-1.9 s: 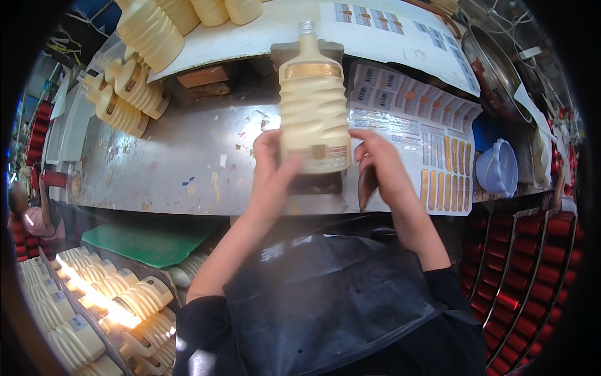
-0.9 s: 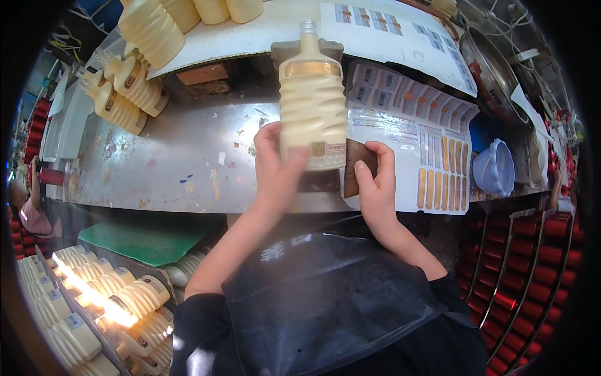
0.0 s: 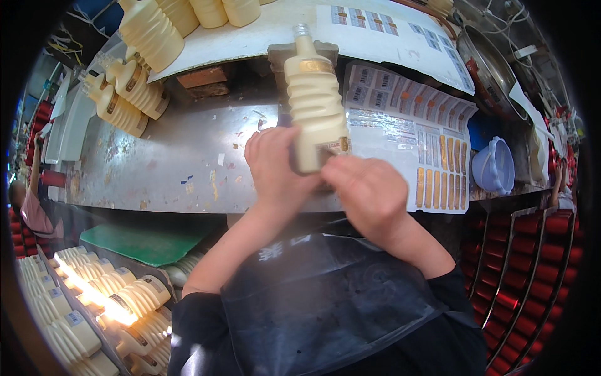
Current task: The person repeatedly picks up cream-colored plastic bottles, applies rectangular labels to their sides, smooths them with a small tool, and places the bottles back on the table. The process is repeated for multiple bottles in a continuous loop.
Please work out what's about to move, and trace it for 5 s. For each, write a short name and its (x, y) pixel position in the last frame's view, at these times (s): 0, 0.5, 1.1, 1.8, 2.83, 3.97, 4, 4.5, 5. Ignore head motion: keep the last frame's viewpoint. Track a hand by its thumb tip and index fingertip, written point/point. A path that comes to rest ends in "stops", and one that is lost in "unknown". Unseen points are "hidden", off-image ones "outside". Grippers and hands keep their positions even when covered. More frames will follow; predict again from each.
cream ribbed plastic bottle: (316, 108) (315, 108) (308, 112) (306, 111) (314, 108) (313, 108) (313, 108) (308, 112) (305, 115)
small brown scraper: (328, 158) (332, 159) (355, 166) (341, 175) (331, 172) (337, 168) (334, 169) (352, 168) (344, 157)
left hand: (322, 163)/(297, 128) (325, 164)/(299, 130) (304, 173)/(273, 131) (287, 154)/(273, 129) (316, 167)/(299, 130) (316, 168)/(293, 133) (316, 167)/(295, 132) (299, 174)/(275, 136) (275, 144)/(267, 125)
right hand: (342, 177)/(332, 168) (340, 162)/(342, 143) (359, 151)/(363, 144) (350, 166)/(354, 154) (340, 159)/(345, 146) (344, 158)/(348, 146) (340, 159)/(345, 146) (354, 158)/(355, 150) (349, 148)/(353, 134)

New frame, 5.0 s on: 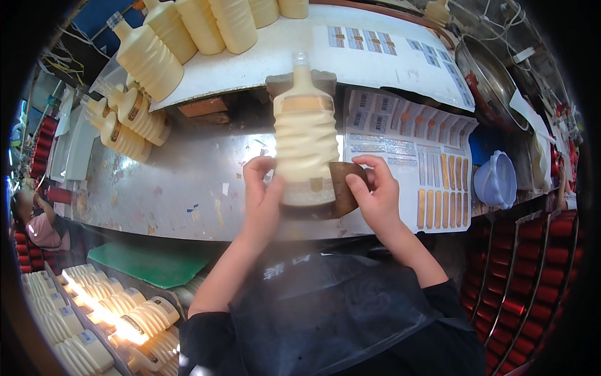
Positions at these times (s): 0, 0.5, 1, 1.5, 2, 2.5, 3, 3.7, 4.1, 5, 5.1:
cream ribbed plastic bottle: (306, 143) (309, 148) (300, 139) (295, 183) (177, 185) (109, 162) (106, 157) stops
cream ribbed plastic bottle: (150, 63) (150, 63) (150, 63) (150, 63) (150, 63) (150, 63) (150, 63) (193, 77) (319, 143) (335, 121) (337, 121)
small brown scraper: (345, 186) (345, 124) (275, 146) (334, 168) (380, 142) (416, 154) (404, 151) (402, 155) (362, 191) (370, 164) (370, 166)
left hand: (277, 176)/(268, 156) (284, 101)/(289, 97) (244, 101)/(281, 95) (276, 152)/(273, 140) (145, 166)/(139, 165) (86, 142)/(82, 156) (80, 94)/(60, 101) (172, 10)/(161, 10) (312, 68)/(308, 58) (331, 148)/(294, 112) (330, 149)/(295, 113)
right hand: (349, 177)/(353, 162) (346, 104)/(345, 97) (292, 180)/(275, 157) (333, 153)/(334, 135) (387, 131)/(379, 113) (425, 145)/(420, 134) (411, 145)/(407, 134) (412, 141)/(402, 132) (340, 159)/(343, 120) (352, 133)/(355, 115) (352, 132)/(351, 117)

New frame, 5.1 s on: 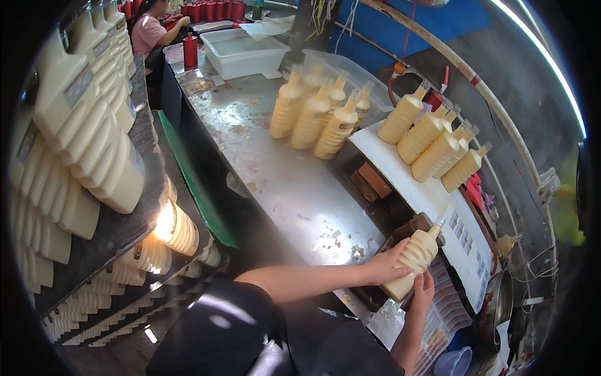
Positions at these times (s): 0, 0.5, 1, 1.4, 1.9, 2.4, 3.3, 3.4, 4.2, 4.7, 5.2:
cream ribbed plastic bottle: (414, 261) (398, 257) (386, 253) (385, 258) (392, 259) (391, 256) (392, 256) (392, 256) (395, 265) (395, 271) (391, 271)
small brown scraper: (408, 299) (383, 332) (386, 329) (372, 346) hidden hidden hidden (365, 373) (412, 323) (431, 280) (427, 281)
narrow silver strip label: hidden hidden (418, 308) (395, 306) (401, 311) (400, 315) (391, 325) (390, 333) (417, 294) (423, 248) (421, 248)
left hand: (406, 272)/(405, 237) (395, 263)/(395, 232) (393, 259)/(391, 230) (392, 264)/(391, 236) (397, 265)/(395, 235) (398, 260)/(395, 233) (397, 259)/(398, 234) (399, 260)/(396, 234) (400, 260)/(399, 235) (415, 233)/(413, 229) (415, 235)/(410, 230)
right hand: (420, 274)/(422, 266) (402, 310)/(397, 308) (405, 312)/(412, 304) (387, 331)/(395, 320) (383, 321)/(389, 310) (385, 314)/(392, 303) (379, 350)/(384, 337) (381, 351)/(381, 348) (419, 297)/(416, 300) (435, 255)/(434, 256) (432, 255)/(431, 257)

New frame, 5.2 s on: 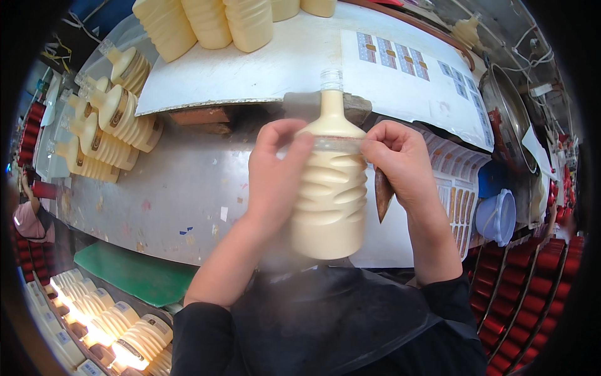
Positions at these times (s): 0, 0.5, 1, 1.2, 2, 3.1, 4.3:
small brown scraper: (382, 193) (375, 193) (382, 188) (375, 192) (383, 186) (370, 155) (362, 190)
left hand: (308, 136)/(301, 127) (305, 137)/(298, 128) (292, 132)/(300, 125) (305, 138)/(301, 126) (298, 137)/(290, 124) (292, 136)/(291, 124) (331, 137)/(303, 119)
right hand: (362, 144)/(365, 148) (354, 137)/(354, 129) (364, 134)/(357, 128) (358, 141)/(355, 131) (368, 129)/(352, 128) (381, 144)/(376, 129) (349, 134)/(345, 131)

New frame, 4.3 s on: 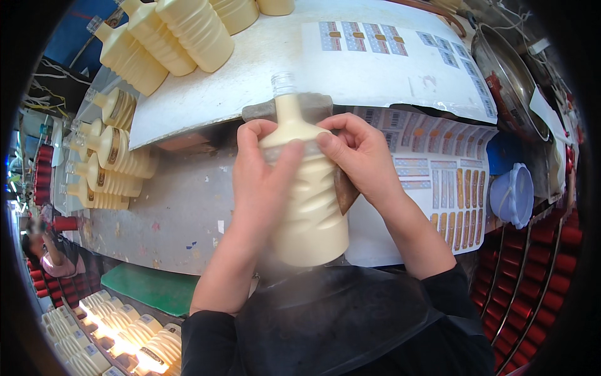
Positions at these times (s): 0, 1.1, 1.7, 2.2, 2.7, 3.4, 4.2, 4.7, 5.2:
cream ribbed plastic bottle: (308, 194) (298, 200) (310, 192) stops
small brown scraper: (346, 190) (271, 161) (319, 149) (325, 113) (346, 111) (292, 113) (321, 112) (355, 108) (320, 112)
left hand: (296, 142)/(271, 128) (220, 146)/(283, 126) (271, 135)/(288, 127) (284, 133)/(282, 126) (270, 138)/(282, 128) (269, 143)/(282, 127) (318, 206)/(274, 148) (315, 206)/(262, 146) (317, 204)/(261, 145)
right hand: (321, 134)/(320, 130) (294, 203)/(272, 183) (325, 140)/(330, 113) (336, 101)/(347, 85) (353, 100)/(359, 85) (297, 100)/(300, 79) (326, 98)/(333, 80) (359, 102)/(365, 85) (328, 95)/(333, 78)

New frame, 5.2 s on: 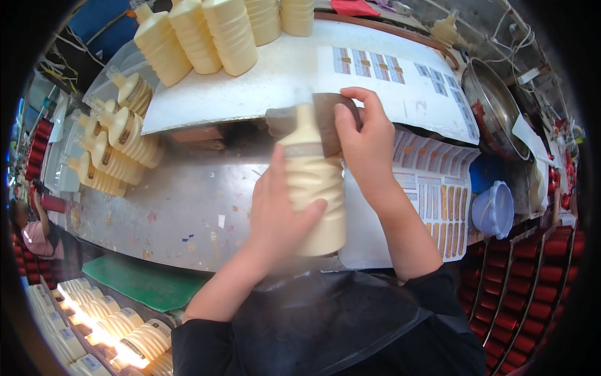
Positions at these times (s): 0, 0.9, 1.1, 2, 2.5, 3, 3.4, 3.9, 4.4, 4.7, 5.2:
small brown scraper: (331, 122) (333, 128) (284, 104) (363, 185) (348, 196) (378, 186) (386, 198) (397, 213) (407, 228) (389, 245) (354, 272)
rectangular barcode label: hidden hidden hidden hidden hidden hidden (463, 126) (465, 125) (395, 186) (313, 233) (316, 229)
left hand: (320, 202)/(276, 144) (320, 201)/(279, 147) (322, 199)/(276, 148) (318, 199)/(282, 142) (289, 143)/(281, 130) (267, 143)/(287, 141) (263, 155)/(276, 146) (299, 220)/(271, 179) (305, 241)/(271, 192) (294, 221)/(274, 188) (305, 227)/(277, 189)
right hand: (339, 108)/(344, 96) (344, 116)/(347, 103) (289, 110)/(292, 95) (351, 137)/(343, 135) (324, 139)/(319, 140) (379, 131)/(376, 130) (462, 143)/(464, 132) (464, 141)/(469, 124) (403, 181)/(399, 173) (338, 248)/(327, 236) (342, 237)/(349, 217)

